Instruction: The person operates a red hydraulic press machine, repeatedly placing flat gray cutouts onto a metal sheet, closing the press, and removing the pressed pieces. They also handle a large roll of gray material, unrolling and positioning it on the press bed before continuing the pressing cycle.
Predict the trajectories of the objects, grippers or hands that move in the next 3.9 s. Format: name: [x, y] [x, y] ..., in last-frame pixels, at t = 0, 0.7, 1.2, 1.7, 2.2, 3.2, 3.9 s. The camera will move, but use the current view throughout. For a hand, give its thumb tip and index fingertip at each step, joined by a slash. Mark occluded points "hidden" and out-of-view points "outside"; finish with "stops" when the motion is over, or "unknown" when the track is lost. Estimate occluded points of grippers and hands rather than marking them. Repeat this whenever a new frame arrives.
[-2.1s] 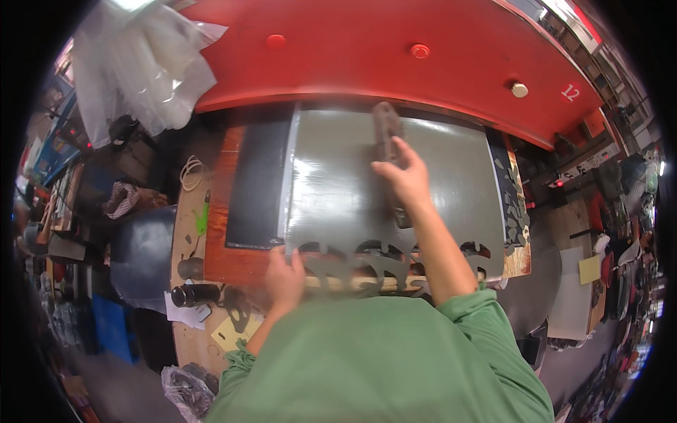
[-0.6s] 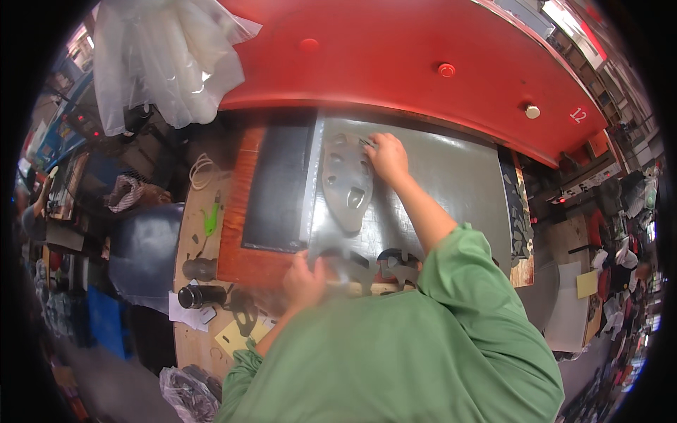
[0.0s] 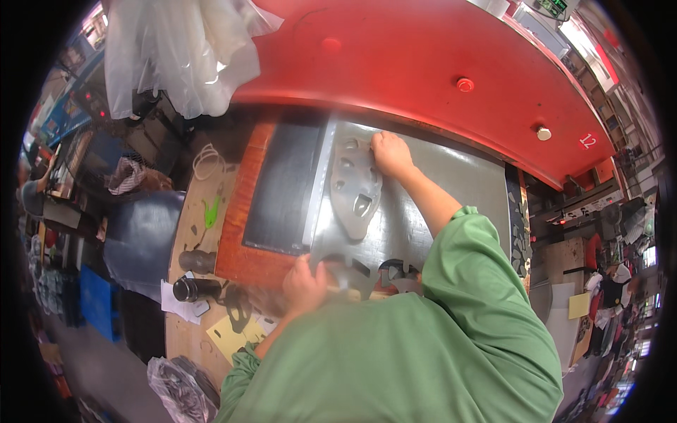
metal cutting die: [355, 186] [336, 179] [336, 179] hidden hidden [374, 159] [206, 239]
gray sheet with cut-out holes: [407, 211] [392, 200] [412, 191] [481, 122] [492, 137] [242, 275] [242, 275]
sliding press tray with cutting board: [376, 209] [365, 199] [381, 182] [465, 114] [478, 134] [212, 277] [212, 277]
left hand: [321, 266]/[309, 256] [317, 267]/[298, 247] [288, 236]/[273, 222] [385, 96]/[369, 91] [385, 111]/[366, 108] [355, 211]/[354, 193] [171, 278]/[166, 266]
right hand: [373, 147]/[378, 145] [452, 223]/[464, 209] [450, 190]/[461, 178] [573, 93]/[570, 100] [495, 145]/[499, 144] [353, 178]/[376, 141] [183, 242]/[194, 214]

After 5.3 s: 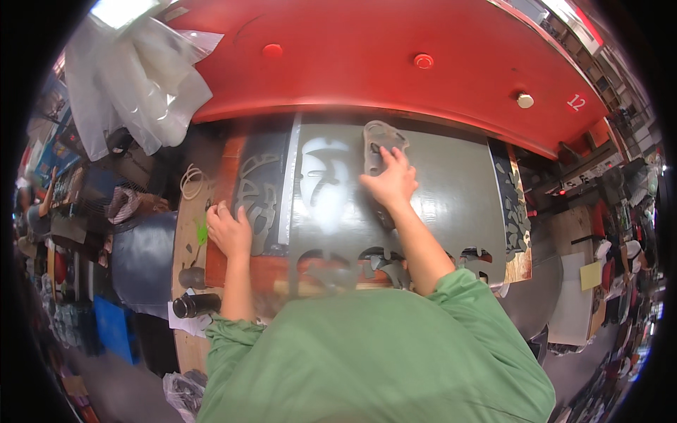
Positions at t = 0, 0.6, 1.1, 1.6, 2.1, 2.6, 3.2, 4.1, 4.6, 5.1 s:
metal cutting die: [385, 169] [353, 152] [381, 133] [381, 133] [381, 133] [381, 133] [477, 127] [511, 131] [512, 131] [519, 131]
gray sheet with cut-out holes: [394, 206] [394, 206] [432, 158] [503, 84] [529, 93] [501, 101] [487, 157] stops
sliding press tray with cutting board: [370, 206] [370, 206] [416, 154] [496, 84] [529, 95] [502, 102] [481, 155] stops
flat gray cutout: [257, 199] [484, 116] stops
flat gray cutout: hidden hidden hidden hidden hidden hidden hidden [497, 138] [463, 121] [399, 150]
left hand: [243, 208]/[231, 203] [271, 267]/[255, 248] [346, 187]/[331, 175] [447, 75]/[434, 67] [488, 79]/[479, 71] [462, 96]/[451, 89] [464, 152]/[462, 139] [506, 133]/[500, 134] [460, 106]/[454, 107] [392, 155]/[386, 158]
right hand: [366, 180]/[384, 150] [333, 166]/[351, 138] [458, 125]/[465, 118] [560, 69]/[560, 73] [549, 95]/[548, 96] [512, 98]/[513, 96] [461, 138]/[470, 120] [510, 125]/[501, 119] [510, 129]/[505, 121] [514, 129]/[513, 121]

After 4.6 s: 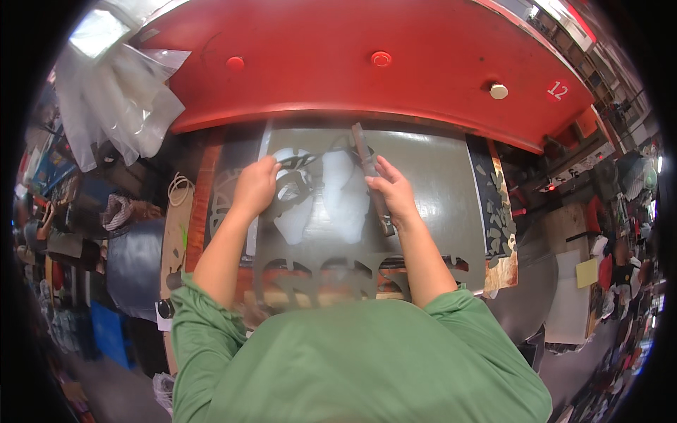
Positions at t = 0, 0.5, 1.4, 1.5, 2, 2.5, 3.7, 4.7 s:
metal cutting die: [372, 180] [390, 175] [395, 181] [395, 181] hidden hidden [411, 149] [441, 158]
gray sheet with cut-out holes: [365, 209] [365, 209] [365, 209] [372, 206] [364, 179] [369, 180] [405, 173] [405, 173]
sliding press tray with cutting board: [349, 211] [349, 211] [349, 211] [359, 207] [362, 183] [370, 186] [390, 179] [390, 179]
flat gray cutout: [299, 176] [234, 223] [229, 201] stops
left hand: [274, 165]/[270, 167] [218, 234]/[217, 236] [307, 283]/[303, 272] [312, 286]/[307, 275] [313, 227]/[312, 205] [310, 214]/[311, 193] [374, 197]/[370, 173] [447, 163]/[428, 163]
right hand: [368, 177]/[378, 157] [382, 174]/[395, 154] [390, 259]/[405, 235] [384, 276]/[393, 258] [472, 137]/[467, 145] [414, 186]/[422, 188] [397, 166]/[420, 143] [444, 152]/[440, 141]

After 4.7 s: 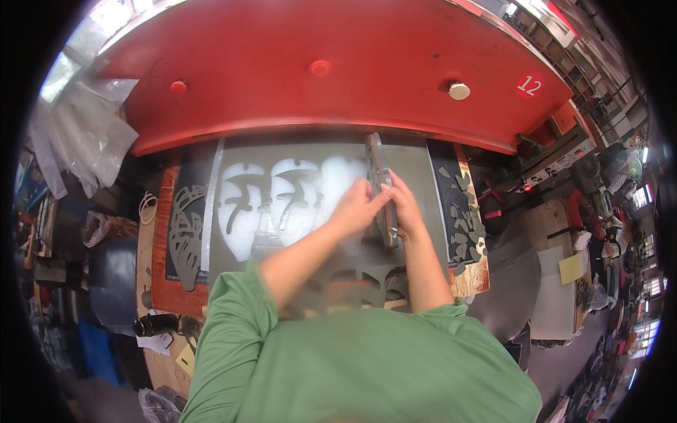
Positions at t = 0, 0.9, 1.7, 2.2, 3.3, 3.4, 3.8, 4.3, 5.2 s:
metal cutting die: [381, 190] [380, 184] [391, 200] [391, 200] [391, 200] [391, 200] [391, 200] [370, 200] [422, 209]
gray sheet with cut-out holes: [328, 222] [328, 222] [328, 222] [326, 250] [305, 175] [302, 175] [297, 164] [308, 229] [308, 229]
sliding press tray with cutting board: [317, 224] [317, 224] [317, 224] [326, 247] [315, 180] [312, 180] [302, 166] [311, 231] [311, 231]
flat gray cutout: [376, 192] [197, 201] [176, 250] stops
left hand: [383, 199]/[366, 198] [189, 197]/[189, 199] [275, 287]/[273, 273] [289, 321]/[279, 282] [266, 193]/[260, 171] [268, 191]/[259, 169] [240, 211]/[235, 184] [340, 270]/[342, 242] [436, 230]/[414, 219]
right hand: [381, 186]/[382, 169] [380, 182]/[382, 168] [402, 231]/[420, 213] [370, 288]/[375, 282] [360, 186]/[369, 176] [358, 185]/[369, 176] [345, 200]/[358, 181] [343, 220]/[370, 189] [435, 205]/[424, 199]

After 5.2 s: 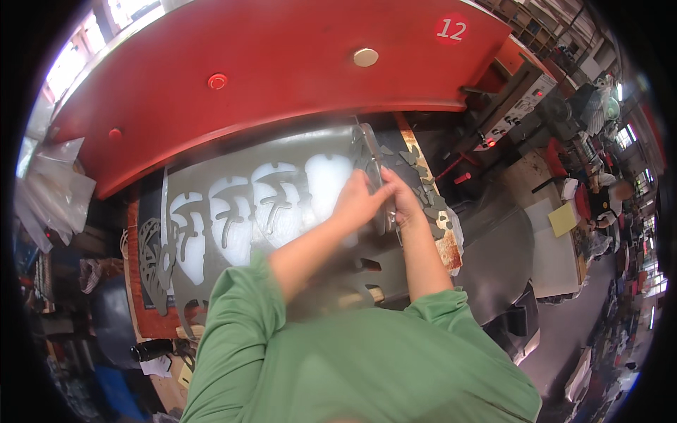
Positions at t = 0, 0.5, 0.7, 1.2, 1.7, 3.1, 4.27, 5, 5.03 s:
metal cutting die: [376, 178] [377, 175] [382, 178] [421, 180] [424, 194] [432, 200] stops
gray sheet with cut-out holes: [288, 224] [288, 224] [288, 224] [288, 224] [288, 224] [285, 234] [476, 410] [493, 418] [503, 420]
flat gray cutout: [370, 185] [301, 188] [214, 179] [207, 232] [158, 248] [137, 255] hidden hidden hidden
left hand: [386, 190]/[363, 186] [284, 163]/[279, 167] [199, 188]/[201, 194] [191, 241]/[189, 248] [146, 255]/[148, 253] [145, 262]/[125, 261] [532, 381]/[529, 385] [552, 388]/[546, 392] [566, 388]/[561, 391]
right hand: [384, 169]/[375, 167] [390, 170]/[382, 162] [403, 170]/[384, 167] [451, 173]/[418, 167] [419, 201]/[416, 188] [383, 291]/[381, 276] outside unknown

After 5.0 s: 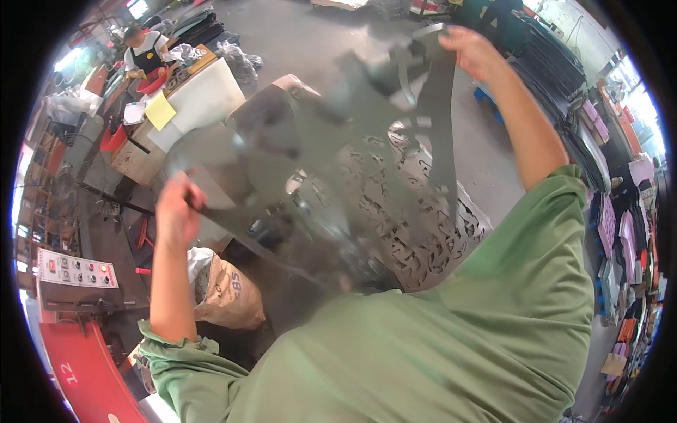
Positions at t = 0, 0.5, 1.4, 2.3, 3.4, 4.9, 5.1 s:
gray sheet with cut-out holes: [328, 164] [405, 161] [385, 186] [385, 186] [385, 186] hidden hidden
uncut gray sheet: [206, 174] [206, 174] [206, 174] [206, 174] [177, 212] [164, 191] [163, 165]
left hand: [186, 179]/[198, 176] [349, 272]/[358, 260] [280, 323]/[278, 314] [220, 269]/[218, 269] [187, 198]/[191, 201] [199, 190]/[202, 189] [195, 186]/[200, 183]
right hand: [440, 44]/[435, 38] [545, 155]/[544, 154] [379, 273]/[379, 276] [229, 236]/[231, 237] [176, 197]/[186, 196] [185, 133]/[194, 126] [158, 114]/[169, 107]

